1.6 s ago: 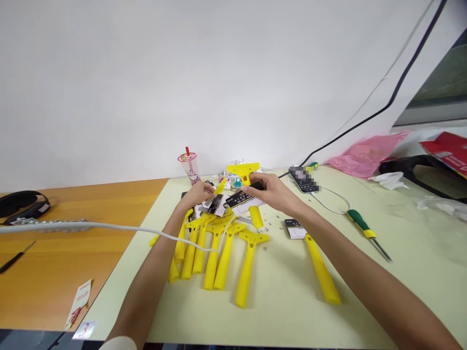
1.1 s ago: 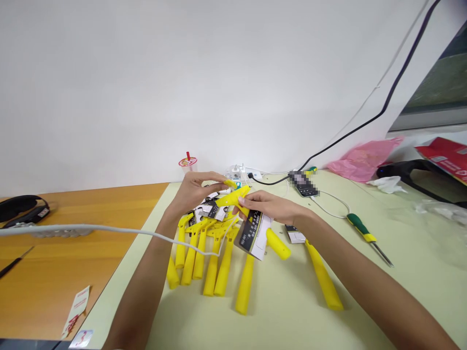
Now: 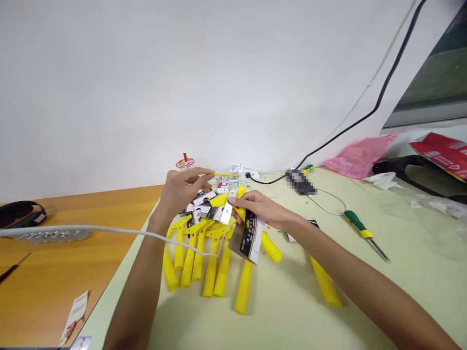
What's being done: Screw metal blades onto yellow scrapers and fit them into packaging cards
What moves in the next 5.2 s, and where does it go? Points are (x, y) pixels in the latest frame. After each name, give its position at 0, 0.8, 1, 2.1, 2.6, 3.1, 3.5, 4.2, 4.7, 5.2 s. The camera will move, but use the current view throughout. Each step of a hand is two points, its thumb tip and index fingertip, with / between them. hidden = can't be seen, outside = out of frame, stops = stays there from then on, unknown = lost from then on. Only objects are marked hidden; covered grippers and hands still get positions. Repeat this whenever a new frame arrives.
yellow scraper with packaging card: (251, 223) (255, 218) (254, 218) (264, 211) (262, 211) (258, 210) (257, 209) (259, 217) stops
yellow blade clamp plate: (225, 176) (221, 184) (225, 190) (233, 189) (222, 177) (220, 177) (227, 186) (226, 177) (235, 189) hidden
metal scraper blade: (227, 213) (233, 197) (233, 198) (240, 197) (230, 185) hidden hidden hidden hidden (239, 184)
left hand: (212, 175)/(214, 174) (227, 179)/(222, 171) (233, 193)/(233, 179) (240, 189)/(236, 193) (228, 174)/(228, 177) (240, 182)/(235, 174) (248, 194)/(231, 201) (236, 181)/(232, 183) (241, 191)/(238, 190) (242, 192)/(240, 181)
right hand: (226, 200)/(237, 220) (231, 189)/(238, 211) (230, 189)/(239, 212) (235, 198)/(248, 210) (235, 195)/(246, 208) (233, 191)/(253, 203) (232, 196)/(255, 200) (231, 194)/(244, 211) (232, 197)/(243, 219) (229, 201)/(243, 217)

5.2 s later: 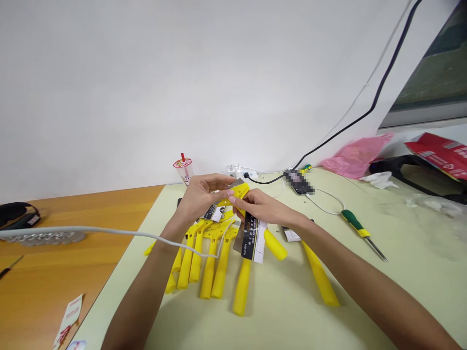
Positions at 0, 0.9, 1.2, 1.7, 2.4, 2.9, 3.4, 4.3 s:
right hand: (227, 201)/(240, 218) (226, 201)/(241, 216) (227, 200)/(237, 214) (231, 194)/(241, 212) (228, 193)/(242, 215) (230, 194)/(242, 215) (230, 198)/(244, 214) (233, 193)/(244, 216)

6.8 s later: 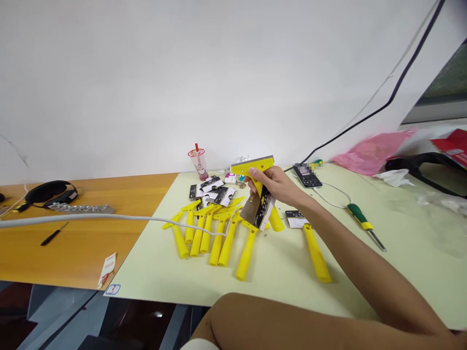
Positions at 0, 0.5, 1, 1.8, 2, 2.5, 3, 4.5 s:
yellow scraper with packaging card: (262, 192) (276, 198) (303, 211) (294, 229) (294, 232) (293, 232) (298, 227) (297, 228)
metal scraper blade: (252, 160) (265, 168) (297, 186) (279, 201) (278, 204) (277, 205) (284, 198) (283, 199)
right hand: (248, 169)/(256, 193) (263, 174)/(262, 188) (294, 187)/(289, 199) (277, 208)/(278, 223) (276, 214)/(282, 230) (275, 215)/(279, 229) (282, 206)/(281, 218) (280, 206)/(279, 217)

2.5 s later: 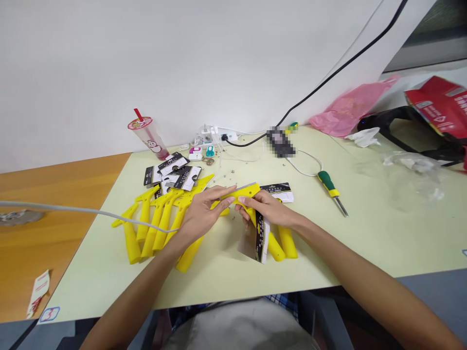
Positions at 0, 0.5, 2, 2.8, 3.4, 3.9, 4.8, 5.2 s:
yellow scraper with packaging card: (258, 218) (262, 211) (263, 211) (266, 203) (264, 206) (261, 215) (256, 223) (255, 218)
metal scraper blade: (240, 188) (248, 178) (247, 178) (255, 170) (252, 174) (242, 185) hidden hidden
left hand: (235, 198)/(237, 187) (231, 181)/(234, 173) (241, 182)/(235, 182) (236, 190)/(231, 194) (230, 208)/(229, 207) (237, 179)/(232, 180) (250, 198)/(248, 188) (249, 187)/(248, 180)
right hand: (236, 202)/(243, 215) (244, 188)/(245, 201) (243, 188)/(244, 199) (251, 177)/(253, 187) (247, 182)/(248, 191) (241, 194)/(243, 206) (235, 204)/(238, 215) (237, 196)/(240, 208)

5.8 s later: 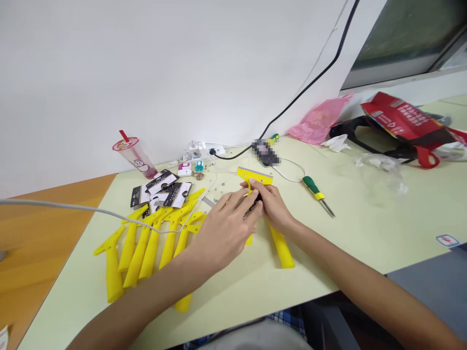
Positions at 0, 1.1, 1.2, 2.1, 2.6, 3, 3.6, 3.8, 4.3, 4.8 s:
yellow scraper with packaging card: (252, 201) (242, 196) (241, 195) (244, 194) (242, 195) (239, 198) (227, 216) (215, 219) (180, 227) (185, 227)
metal scraper blade: (255, 173) (257, 170) (256, 170) (257, 173) (254, 173) (251, 178) (242, 193) (234, 189) (189, 181) (199, 187)
left hand: (254, 224)/(263, 205) (236, 185)/(228, 176) (232, 182)/(225, 175) (244, 219)/(251, 178) (223, 205)/(249, 175) (220, 208)/(250, 183) (211, 226)/(244, 201) (210, 231)/(230, 201) (189, 246)/(204, 196) (190, 248)/(201, 198)
right hand: (248, 179)/(241, 186) (248, 174)/(238, 175) (247, 174)/(237, 176) (246, 180)/(241, 185) (252, 180)/(246, 187) (248, 184)/(247, 190) (238, 190)/(225, 194) (229, 178)/(212, 200) (186, 178)/(191, 178) (200, 187)/(206, 196)

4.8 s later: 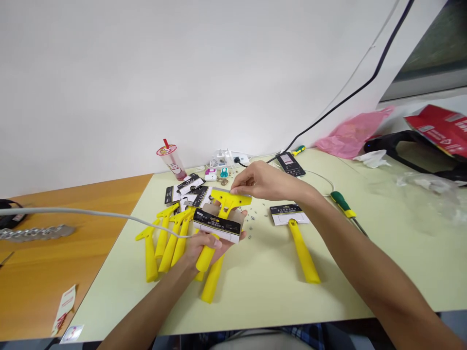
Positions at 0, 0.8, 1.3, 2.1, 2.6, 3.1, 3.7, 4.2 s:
yellow scraper with packaging card: (217, 226) (214, 230) (216, 231) (215, 231) (207, 225) (208, 222) stops
metal scraper blade: (231, 192) (229, 196) (229, 195) (231, 196) (221, 189) stops
green and yellow screwdriver: (348, 212) (348, 212) (348, 212) (348, 212) (348, 213) (336, 199) (257, 211) (258, 208)
left hand: (222, 244)/(231, 201) (221, 249)/(222, 200) (222, 250)/(221, 200) (220, 250)/(220, 203) (215, 241)/(213, 195) (216, 240)/(214, 197) (218, 234)/(215, 193) (219, 235)/(217, 195)
right hand: (234, 191)/(237, 200) (225, 198)/(228, 199) (228, 202)/(229, 202) (231, 204)/(239, 202) (329, 212)/(349, 208) (330, 189)/(333, 181) (259, 209)/(261, 191) (262, 211)/(265, 191)

